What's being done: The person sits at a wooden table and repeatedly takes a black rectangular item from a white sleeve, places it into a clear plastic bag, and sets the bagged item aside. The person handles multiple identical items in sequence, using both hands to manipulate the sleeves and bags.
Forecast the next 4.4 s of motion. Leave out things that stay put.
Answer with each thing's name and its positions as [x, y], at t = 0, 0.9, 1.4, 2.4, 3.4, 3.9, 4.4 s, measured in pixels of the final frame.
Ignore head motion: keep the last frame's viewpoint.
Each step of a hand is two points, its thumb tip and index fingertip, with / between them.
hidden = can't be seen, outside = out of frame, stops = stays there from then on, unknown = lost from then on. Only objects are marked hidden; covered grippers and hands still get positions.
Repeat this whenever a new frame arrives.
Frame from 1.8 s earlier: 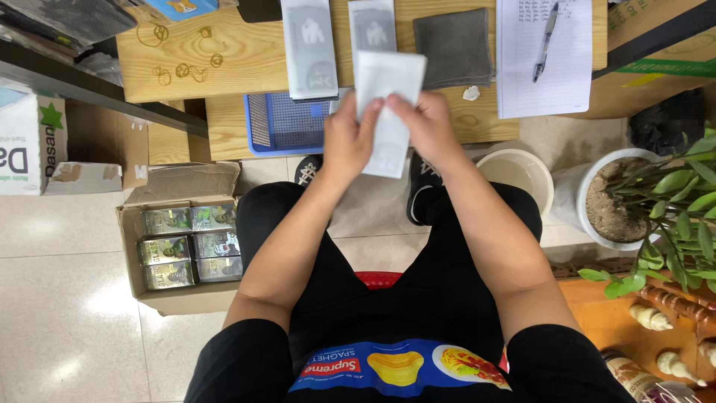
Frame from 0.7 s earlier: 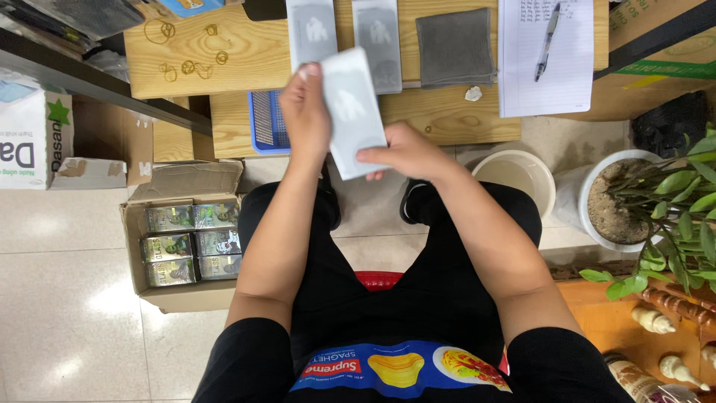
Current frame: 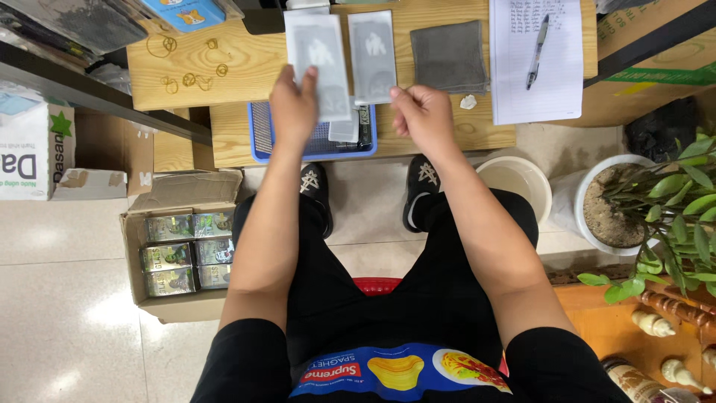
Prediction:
white sleeve with screen protector: [321, 69] [313, 57] [313, 55] stops
white paper sleeve: [373, 57] [374, 55] [382, 56] [343, 89] [342, 88] [381, 116] [407, 140]
black screen protector with gorilla print: hidden hidden hidden hidden [332, 18] [393, 50] [424, 77]
left hand: [312, 73]/[306, 88] [305, 67]/[288, 65] [320, 72]/[295, 62] [317, 66]/[375, 72] [313, 79]/[380, 78] [357, 102]/[411, 113] [382, 125]/[435, 134]
right hand: [393, 96]/[393, 115] [374, 95]/[401, 87] [384, 86]/[398, 105] [349, 142]/[354, 151] [354, 142]/[353, 143] [429, 90]/[398, 51] [455, 93]/[413, 52]

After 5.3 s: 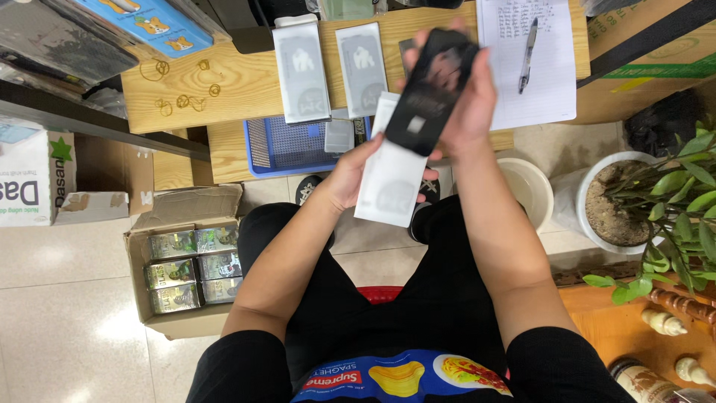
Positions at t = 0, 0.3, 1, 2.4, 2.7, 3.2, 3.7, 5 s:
white paper sleeve: [392, 166] [378, 158] [371, 138] [361, 137] [332, 121] [349, 127] [363, 142] [335, 118]
black screen protector with gorilla print: [432, 93] [387, 125] [374, 135] [368, 136] [337, 113] [351, 122] [373, 141] [340, 111]
left hand: [382, 139]/[429, 146] [359, 126]/[411, 131] [353, 123]/[394, 120] [349, 126]/[387, 128] [309, 102]/[349, 97] [320, 107]/[371, 100] [355, 121]/[392, 136] [312, 100]/[349, 89]
right hand: [484, 56]/[452, 30] [420, 86]/[393, 67] [388, 124]/[381, 76] [394, 115]/[386, 71] [345, 196]/[326, 148] [352, 176]/[329, 134] [393, 129]/[386, 72] [378, 132]/[364, 90]

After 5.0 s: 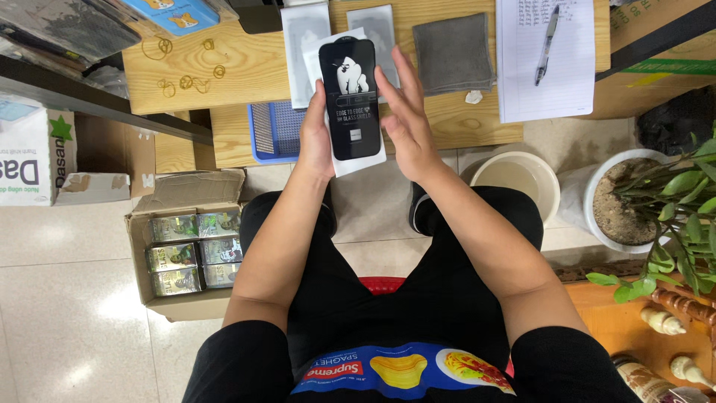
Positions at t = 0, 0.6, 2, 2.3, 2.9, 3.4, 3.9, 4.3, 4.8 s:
white paper sleeve: [345, 106] [302, 84] [322, 96] [326, 99] [326, 106] [363, 122] [376, 112] [351, 98] [357, 105]
black screen protector with gorilla print: [350, 98] [302, 79] [321, 88] [330, 90] [343, 100] [377, 118] [391, 121] [428, 110] [425, 116]
left hand: [322, 87]/[361, 76] [269, 73]/[309, 41] [283, 76]/[331, 55] [291, 77]/[334, 59] [327, 80]/[337, 74] [390, 146]/[373, 65] [407, 157]/[379, 69] [371, 112]/[347, 59] [374, 112]/[357, 67]
right hand: [391, 122]/[378, 78] [383, 137]/[346, 130] [359, 183]/[339, 139] [355, 191]/[335, 150] [363, 190]/[336, 157] [401, 148]/[368, 116] [402, 111]/[415, 56] [474, 78]/[429, 47] [472, 83]/[420, 59]

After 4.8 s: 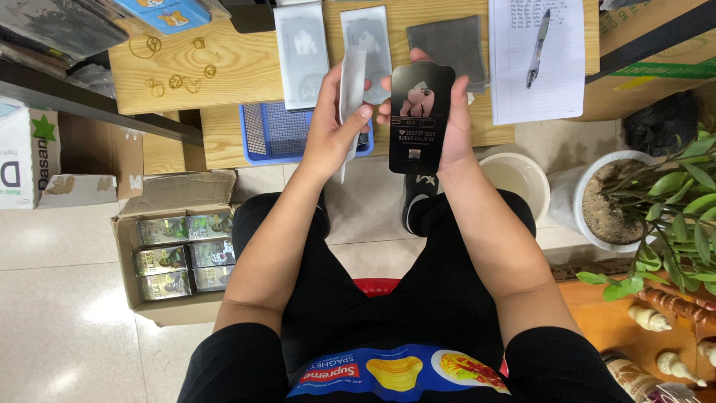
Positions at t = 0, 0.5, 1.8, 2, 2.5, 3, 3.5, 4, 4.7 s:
white paper sleeve: [351, 106] [356, 109] [354, 107] [355, 107] [355, 109] [362, 122] [351, 129] stops
black screen protector with gorilla print: [420, 118] [409, 117] [406, 121] [408, 121] [400, 113] [381, 108] [370, 107] stops
left hand: [369, 113]/[352, 68] [375, 117]/[358, 69] [376, 119]/[357, 68] [376, 123]/[357, 70] [384, 131]/[360, 68] [381, 126]/[381, 83] [342, 109]/[388, 104] [340, 106]/[385, 103] [342, 112]/[388, 106]
right hand: [466, 86]/[414, 61] [451, 79]/[407, 63] [449, 85]/[404, 66] [450, 85]/[405, 66] [432, 90]/[418, 49] [415, 93]/[403, 59] [411, 107]/[408, 70] [405, 106]/[404, 67] [410, 114]/[411, 76]

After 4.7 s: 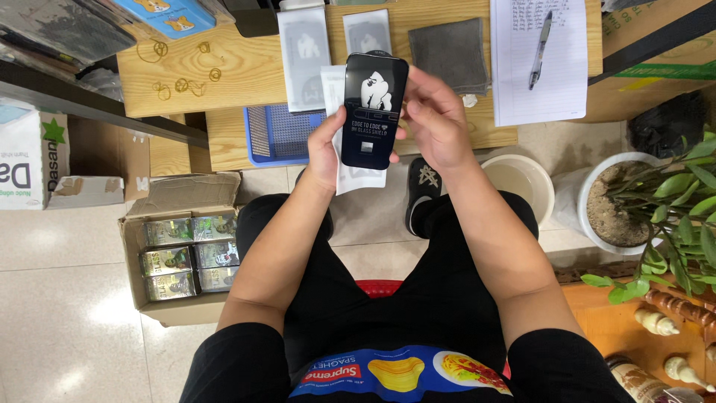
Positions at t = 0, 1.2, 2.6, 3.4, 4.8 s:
white paper sleeve: [354, 131] [373, 127] [378, 152] [387, 171] [369, 130]
black screen protector with gorilla print: [373, 111] [439, 128] [466, 95] [452, 99] [372, 76]
left hand: [344, 112]/[390, 107] [375, 117]/[367, 135] [390, 139]/[390, 140] [407, 153]/[406, 158] [370, 118]/[364, 98]
right hand: [411, 114]/[412, 77] [459, 104]/[433, 53] [532, 54]/[486, 24] [510, 58]/[462, 34] [398, 102]/[402, 106]

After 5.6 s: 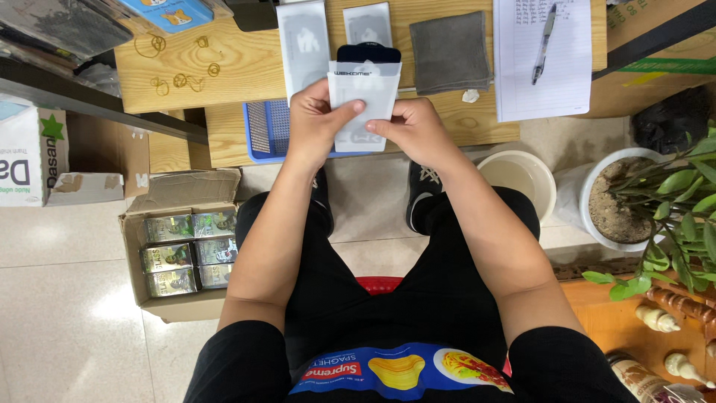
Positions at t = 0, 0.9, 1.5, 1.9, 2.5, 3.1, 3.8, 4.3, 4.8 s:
white paper sleeve: [362, 106] [347, 96] [382, 117] [373, 139] [353, 124] [358, 76] [306, 53] [306, 54] [301, 48]
white sleeve with screen protector: [367, 27] [367, 27] [367, 27] [367, 27] [367, 27] [367, 27] [367, 27] [367, 62] hidden
left hand: [364, 109]/[359, 91] [355, 97]/[346, 86] [386, 107]/[376, 114] [364, 96]/[363, 108] [319, 74]/[325, 102] [345, 82]/[336, 110] [301, 61]/[285, 63] [300, 62]/[276, 54] [307, 73]/[321, 68]
right hand: [368, 131]/[364, 125] [363, 145]/[361, 143] [393, 95]/[391, 101] [384, 106]/[393, 121] [347, 165]/[340, 146] [360, 127]/[367, 141] [376, 90]/[405, 94] [390, 88]/[400, 111] [384, 116]/[389, 132]

